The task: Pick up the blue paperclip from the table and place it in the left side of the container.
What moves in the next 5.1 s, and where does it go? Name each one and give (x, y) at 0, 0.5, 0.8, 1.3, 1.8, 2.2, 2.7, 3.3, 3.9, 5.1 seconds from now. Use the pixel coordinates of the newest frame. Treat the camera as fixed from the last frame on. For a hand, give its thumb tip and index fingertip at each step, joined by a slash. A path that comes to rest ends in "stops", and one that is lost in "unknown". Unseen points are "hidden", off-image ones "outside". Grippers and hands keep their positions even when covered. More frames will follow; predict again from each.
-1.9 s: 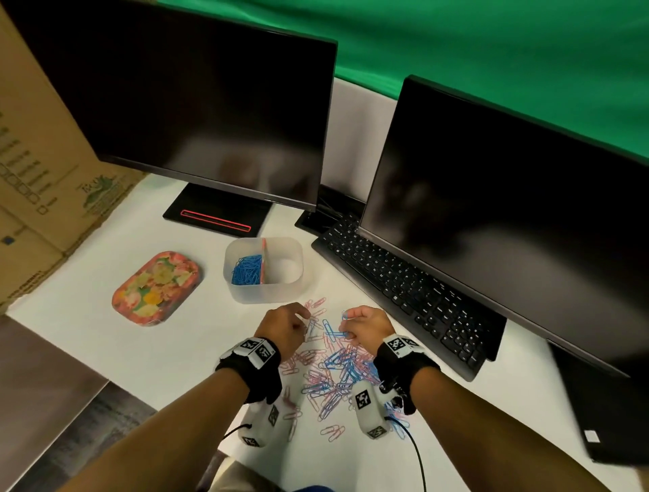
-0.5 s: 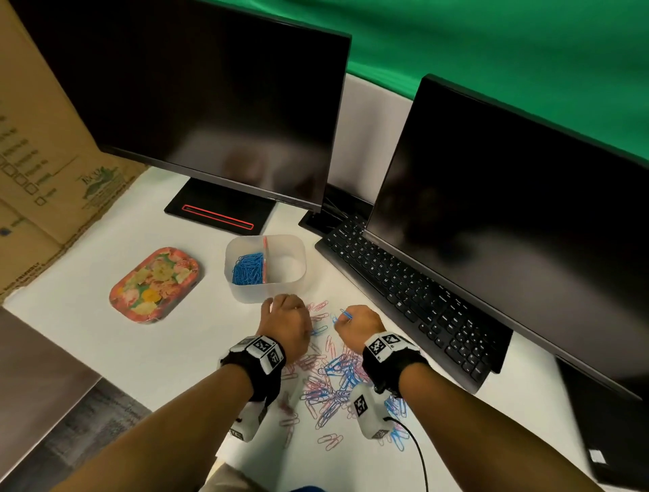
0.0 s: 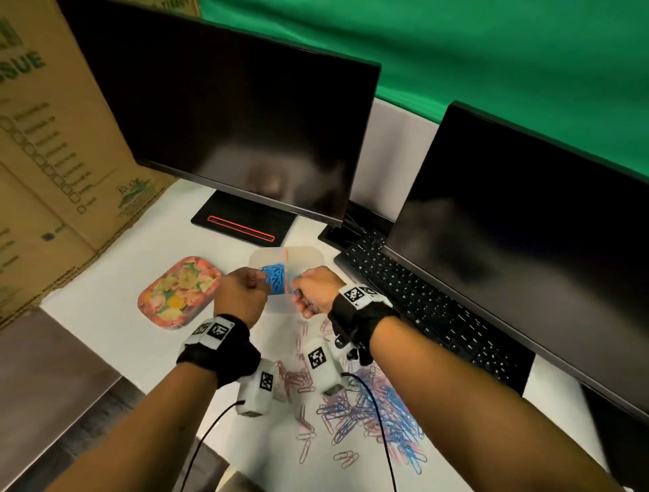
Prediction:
left hand: (266, 286)/(268, 281) (262, 281)/(267, 277) (309, 374)/(315, 372) (328, 393)/(328, 394) (318, 392)/(327, 389) (312, 388)/(322, 383) (304, 381)/(307, 381) (303, 366)/(307, 358) (326, 380)/(335, 379) (270, 290)/(283, 283)
right hand: (294, 287)/(295, 292) (289, 271)/(286, 264) (350, 350)/(340, 349) (353, 428)/(346, 417) (342, 411)/(338, 403) (348, 409)/(339, 400) (345, 405)/(337, 406) (369, 380)/(361, 375) (363, 372)/(360, 374) (300, 287)/(298, 293)

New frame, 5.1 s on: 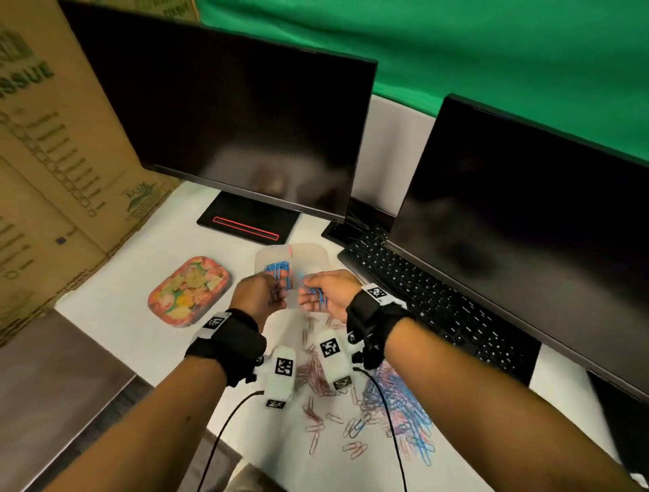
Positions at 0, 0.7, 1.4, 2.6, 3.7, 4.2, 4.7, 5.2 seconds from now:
bunch of blue paperclips: hidden hidden hidden hidden (399, 385) (387, 380) (398, 366) (394, 371)
left hand: (275, 286)/(288, 278) (294, 279)/(302, 275) (337, 375)/(336, 376) (331, 371)/(336, 373) (337, 358)/(345, 355) (345, 348)/(351, 346) (343, 348)/(352, 346) (357, 384)/(361, 388)
right hand: (305, 282)/(303, 288) (333, 277)/(324, 278) (361, 426)/(357, 424) (385, 384)/(380, 386) (395, 387)/(386, 384) (384, 377)/(383, 377) (397, 377)/(391, 360) (390, 364)/(396, 377)

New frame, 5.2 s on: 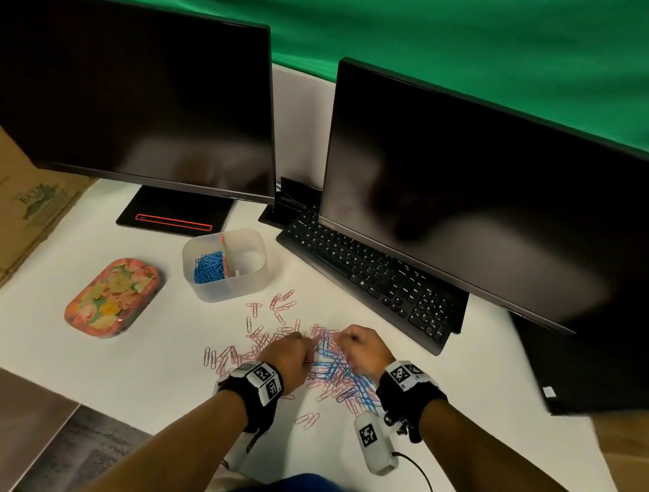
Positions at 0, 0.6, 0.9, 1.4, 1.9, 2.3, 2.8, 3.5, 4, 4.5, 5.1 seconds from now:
bunch of blue paperclips: (340, 341) (336, 347) (338, 342) (338, 349) (340, 361) (349, 355) (351, 351) (303, 307) (211, 255) hidden hidden
left hand: (306, 360)/(310, 363) (294, 347)/(304, 348) (285, 330)/(294, 330) (302, 332)/(299, 338) (296, 354)/(296, 351) (293, 352)/(292, 350) (296, 343)/(293, 334) (253, 307)/(261, 298) (197, 243)/(201, 245) (249, 269)/(253, 266) (312, 363)/(310, 362)
right hand: (334, 335)/(340, 346) (331, 345)/(330, 349) (335, 336)/(329, 334) (327, 359)/(323, 359) (333, 364)/(333, 365) (341, 361)/(342, 362) (342, 356)/(341, 361) (294, 297)/(285, 292) (207, 240)/(206, 242) (307, 281)/(298, 283) (354, 352)/(354, 338)

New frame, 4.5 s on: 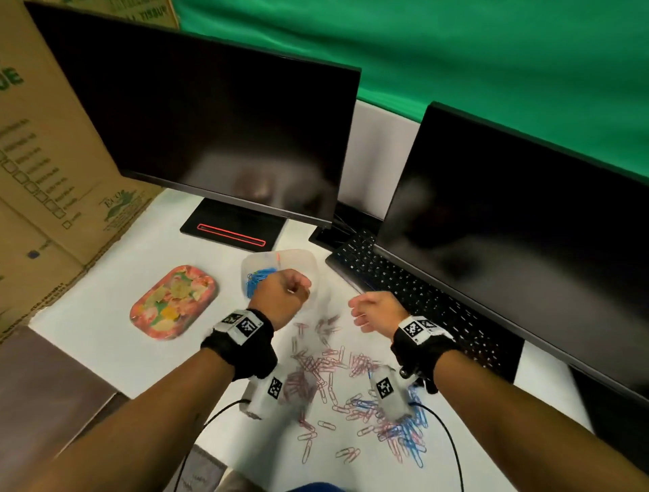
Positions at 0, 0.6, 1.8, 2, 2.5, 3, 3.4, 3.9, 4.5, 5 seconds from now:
bunch of blue paperclips: hidden hidden (371, 360) (363, 361) (338, 349) (343, 365) (349, 367) (348, 364) (348, 361) (332, 341)
left hand: (305, 292)/(310, 290) (356, 394)/(353, 393) (365, 353)/(374, 351) (360, 353)/(361, 347) (337, 336)/(342, 339) (347, 334)/(361, 347) (341, 348)/(348, 354) (366, 398)/(363, 398) (371, 369)/(371, 370) (357, 349)/(356, 349)
right hand: (358, 309)/(350, 311) (399, 389)/(399, 374) (396, 374)/(394, 376) (398, 380)/(388, 378) (368, 383)/(365, 376) (370, 352)/(368, 353) (408, 386)/(402, 389) (390, 402)/(389, 401) (391, 378)/(393, 382) (372, 382)/(371, 383)

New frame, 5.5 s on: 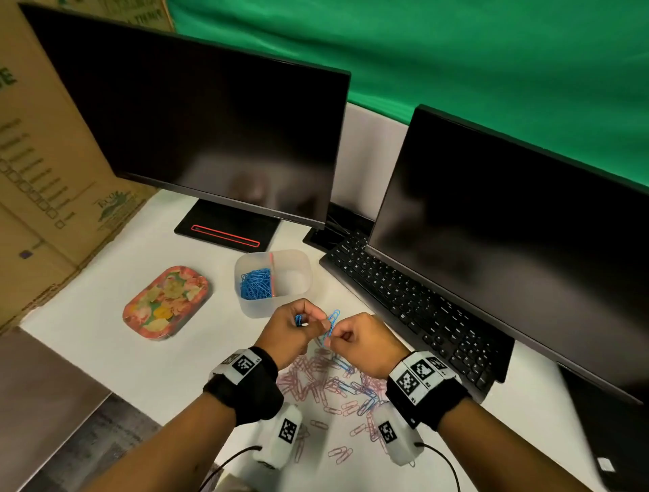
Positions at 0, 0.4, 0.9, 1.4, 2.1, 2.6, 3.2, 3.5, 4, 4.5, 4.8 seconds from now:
bunch of blue paperclips: hidden hidden hidden hidden (421, 400) (425, 402) (427, 423) (427, 434) (429, 453) (436, 450) hidden
left hand: (326, 322)/(322, 323) (256, 268)/(255, 266) (318, 311)/(326, 302) (335, 380)/(342, 377) (348, 363)/(363, 361) (352, 367)/(363, 373) (350, 378)/(359, 376) (352, 386)/(357, 389) (358, 359)/(371, 359) (372, 406)/(366, 396) (362, 399)/(358, 399)
right hand: (327, 340)/(332, 351) (359, 348)/(355, 352) (405, 399)/(395, 400) (401, 426)/(398, 431) (421, 409)/(417, 398) (429, 410)/(422, 398) (403, 467)/(411, 468) (407, 465)/(403, 459) (416, 458)/(414, 460) (419, 429)/(421, 427) (413, 448)/(414, 425)

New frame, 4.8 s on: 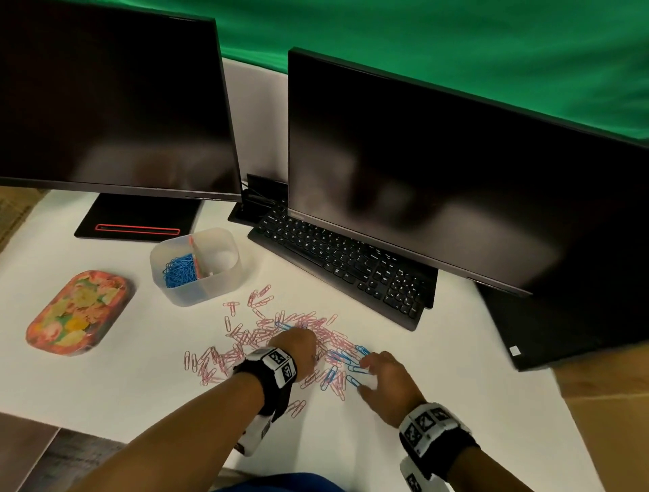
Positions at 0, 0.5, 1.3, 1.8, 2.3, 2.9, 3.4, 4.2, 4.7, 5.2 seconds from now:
bunch of blue paperclips: hidden hidden (283, 325) (190, 292) hidden hidden hidden hidden hidden hidden
left hand: (310, 355)/(307, 356) (296, 339)/(305, 336) (284, 314)/(290, 316) (200, 268)/(204, 271) (160, 238)/(165, 246) (290, 332)/(297, 334) (324, 362)/(320, 363) (292, 328)/(302, 317) (270, 303)/(279, 297) (269, 320)/(273, 316)
right hand: (360, 384)/(360, 364) (359, 376)/(358, 367) (351, 379)/(348, 380) (242, 288)/(235, 291) (178, 248)/(182, 248) (369, 319)/(354, 323) (370, 350)/(363, 342) (374, 355)/(364, 350) (349, 355)/(348, 349) (355, 351)/(355, 356)

